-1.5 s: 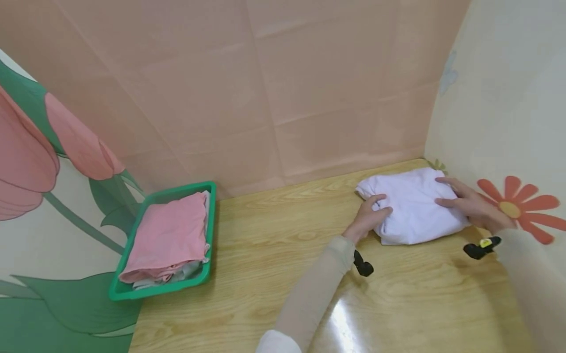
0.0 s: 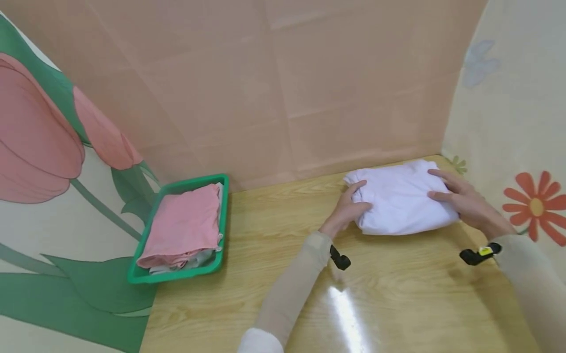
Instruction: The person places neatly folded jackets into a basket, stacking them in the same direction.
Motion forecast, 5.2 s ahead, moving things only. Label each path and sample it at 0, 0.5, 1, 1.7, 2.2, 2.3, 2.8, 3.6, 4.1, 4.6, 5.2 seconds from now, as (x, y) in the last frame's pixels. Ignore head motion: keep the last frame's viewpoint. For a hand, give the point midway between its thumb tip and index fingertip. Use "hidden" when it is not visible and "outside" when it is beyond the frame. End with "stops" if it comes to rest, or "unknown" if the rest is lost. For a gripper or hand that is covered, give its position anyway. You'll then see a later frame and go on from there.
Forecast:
folded white jacket: (402, 197) (389, 196) (373, 197) (350, 197) (340, 200) (338, 200) (328, 200) (301, 203) (282, 206) (264, 208) (254, 205)
left hand: (380, 194) (367, 193) (348, 196) (326, 198) (319, 198) (318, 197) (308, 193) (278, 197) (259, 201) (241, 205) (232, 201)
right hand: (438, 180) (428, 180) (410, 181) (391, 182) (379, 184) (377, 184) (366, 183) (337, 189) (318, 192) (299, 195) (288, 188)

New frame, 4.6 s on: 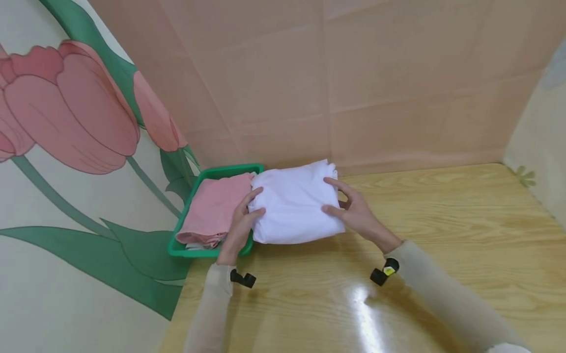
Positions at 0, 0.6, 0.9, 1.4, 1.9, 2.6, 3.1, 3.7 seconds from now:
folded white jacket: (296, 203) (287, 199) (275, 197) (250, 201) (228, 205) (216, 208) stops
left hand: (274, 198) (266, 193) (256, 190) (228, 192) (208, 195) (196, 199) (192, 199) (197, 199)
right hand: (333, 193) (322, 186) (311, 183) (287, 187) (264, 191) (250, 195) (243, 194) (247, 198)

